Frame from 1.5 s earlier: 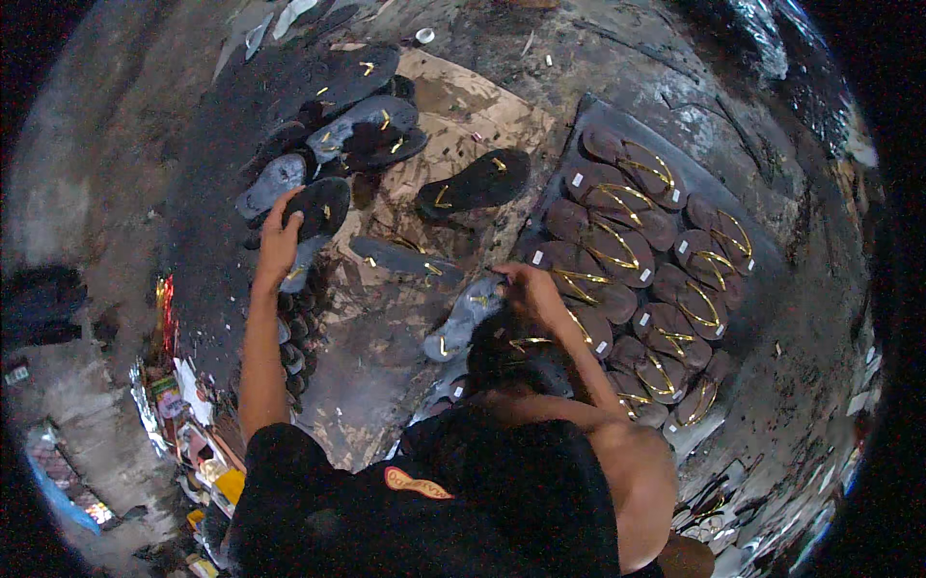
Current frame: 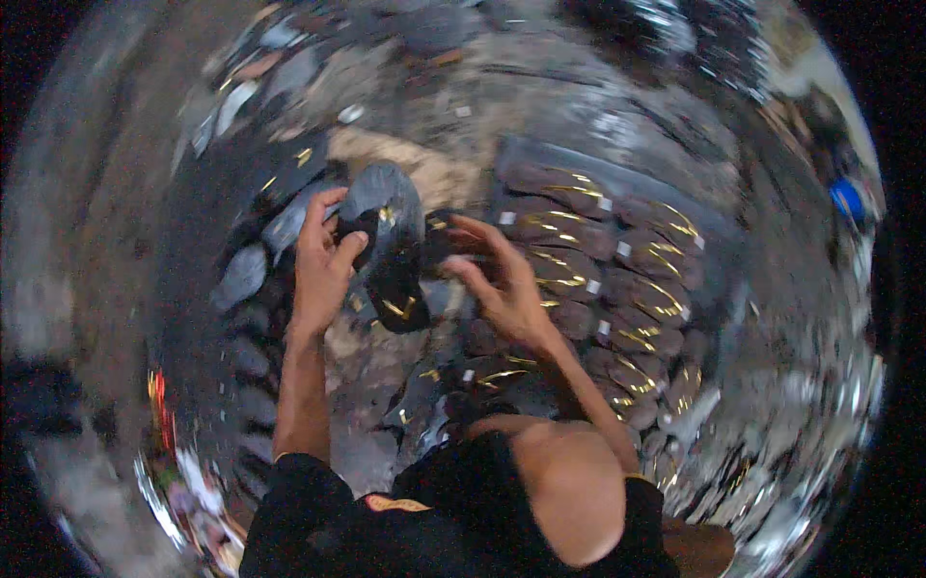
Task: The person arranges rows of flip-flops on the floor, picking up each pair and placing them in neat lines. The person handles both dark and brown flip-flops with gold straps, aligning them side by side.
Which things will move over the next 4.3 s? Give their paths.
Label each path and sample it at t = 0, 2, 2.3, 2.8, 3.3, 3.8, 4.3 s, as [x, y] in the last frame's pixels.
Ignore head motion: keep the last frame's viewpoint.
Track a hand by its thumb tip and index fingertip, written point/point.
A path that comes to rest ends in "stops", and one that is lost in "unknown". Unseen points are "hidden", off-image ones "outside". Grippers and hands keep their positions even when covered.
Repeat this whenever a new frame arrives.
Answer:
brown flip-flop with gold straps and dark sole: [388, 246] [703, 389] [698, 382] [695, 387] [709, 385] stops
brown flip-flop with gold straps and dark sole: [422, 396] [422, 396] [422, 396] [422, 396] [422, 396] [434, 366] [734, 289]
left hand: [361, 238]/[346, 197] [715, 354]/[721, 339] [709, 347]/[714, 331] [683, 368]/[709, 376] [622, 239]/[643, 217] [429, 366]/[415, 343] [698, 265]/[684, 262]
right hand: [456, 263]/[461, 229] [690, 430]/[689, 434] [681, 424]/[683, 431] [678, 420]/[693, 425] [714, 410]/[722, 405] [481, 328]/[479, 314] [754, 264]/[747, 252]

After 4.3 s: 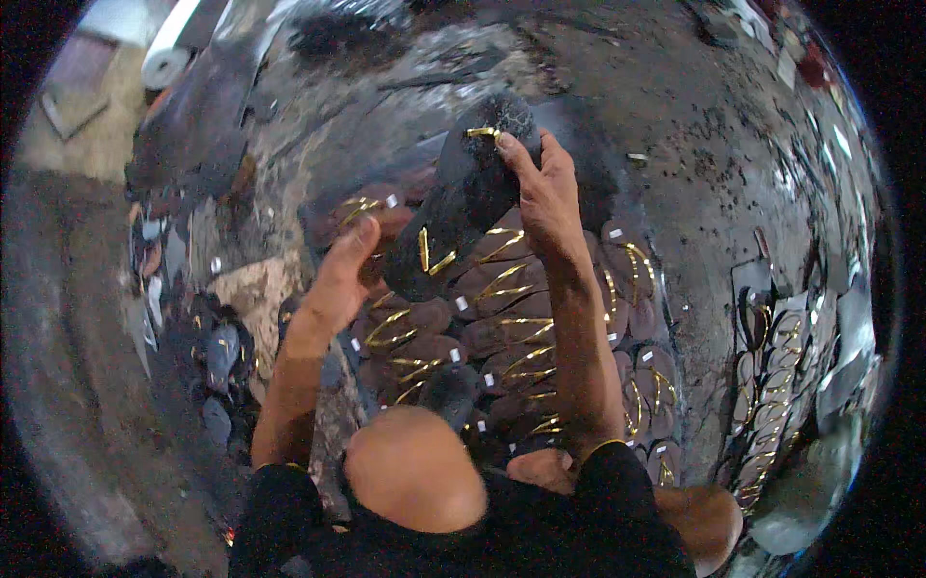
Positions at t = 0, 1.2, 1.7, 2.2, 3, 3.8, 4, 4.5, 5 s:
brown flip-flop with gold straps and dark sole: [460, 195] [554, 167] [549, 175] [552, 175] [545, 169] stops
brown flip-flop with gold straps and dark sole: [221, 355] [221, 355] [221, 355] [221, 355] [221, 355] [221, 355] [212, 352] [226, 209] [326, 112]
left hand: [386, 217]/[412, 213] [536, 133]/[534, 116] [531, 145]/[529, 129] [530, 155]/[552, 143] [276, 151]/[290, 119] [225, 355]/[206, 343] [204, 349]/[197, 344] [212, 196]/[216, 186] [321, 70]/[324, 73]
right hand: [495, 139]/[494, 133] [580, 218]/[588, 221] [575, 226]/[588, 234] [569, 223]/[598, 207] [622, 188]/[633, 178] [338, 283]/[333, 274] [333, 281]/[328, 276] [226, 175]/[239, 169] [348, 150]/[375, 132]

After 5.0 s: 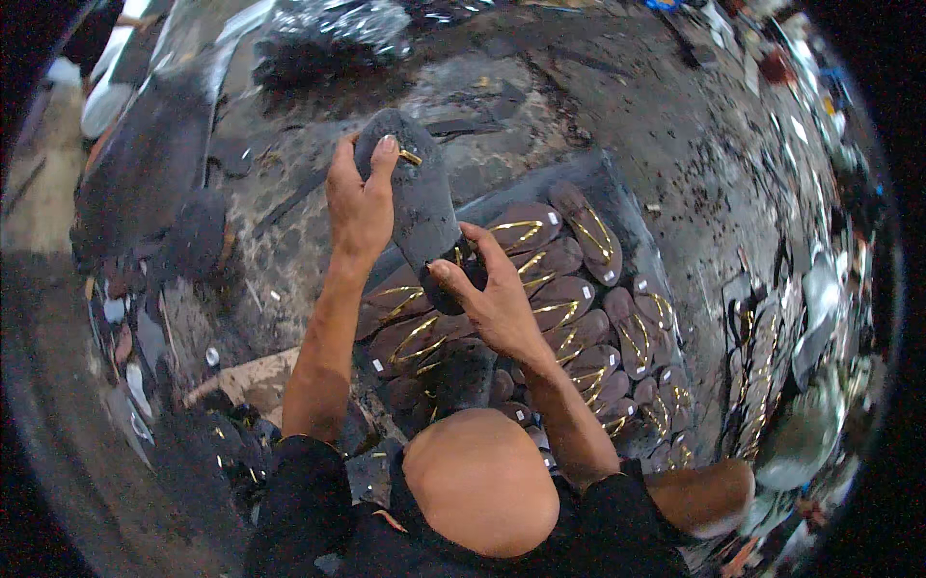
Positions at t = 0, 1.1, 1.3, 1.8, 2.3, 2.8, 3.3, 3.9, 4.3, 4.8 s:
brown flip-flop with gold straps and dark sole: [420, 210] [623, 213] [610, 215] [608, 222] [606, 211] stops
left hand: [391, 138]/[380, 135] [604, 178]/[598, 161] [592, 183]/[586, 168] [585, 216]/[622, 205] [572, 211]/[582, 176] [107, 414]/[114, 426] outside/[492, 3] [579, 223]/[540, 205] [800, 255]/[751, 224] [706, 539]/[696, 509]
right hand: [448, 257]/[462, 223] [650, 252]/[655, 247] [636, 255]/[646, 251] [630, 258]/[649, 242] [672, 300]/[681, 289] outside [783, 473]/[776, 465] [691, 573]/[686, 567] [714, 572]/[708, 568] outside

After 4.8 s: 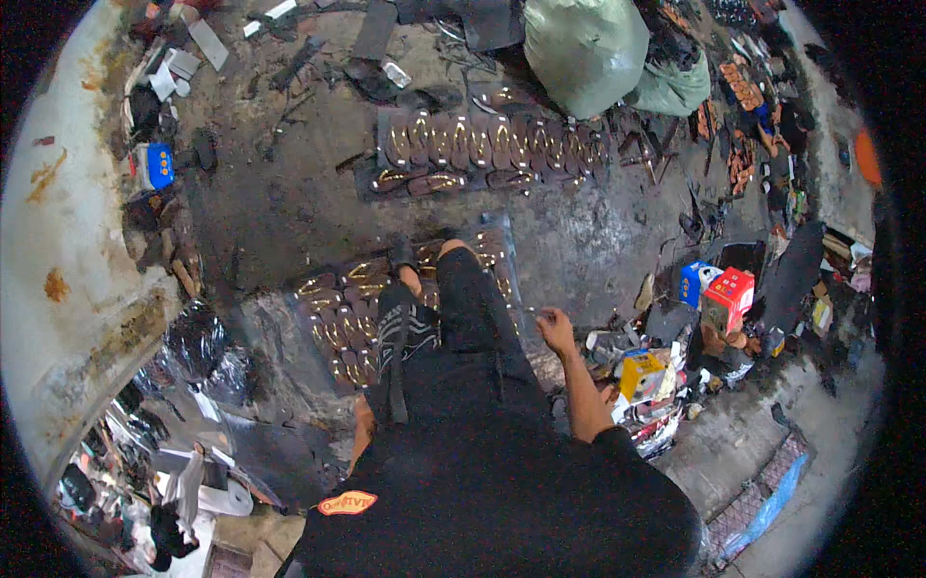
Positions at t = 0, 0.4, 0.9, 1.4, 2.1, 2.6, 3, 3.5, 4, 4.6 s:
left hand: [374, 398]/[371, 389] [445, 380]/[439, 370] [537, 405]/[531, 401] [587, 389]/[581, 387] [600, 388]/[596, 384] [534, 398]/[530, 393] [489, 425]/[486, 421] [421, 440]/[419, 437] [387, 450]/[385, 444] [394, 475]/[397, 472]
right hand: [539, 324]/[544, 314] [602, 276]/[603, 268] [571, 229]/[566, 222] [573, 207]/[563, 200] [509, 233]/[508, 232] [440, 276]/[436, 275] [417, 282]/[418, 279] [352, 308]/[346, 303] [314, 318]/[309, 313] [306, 359]/[303, 353]

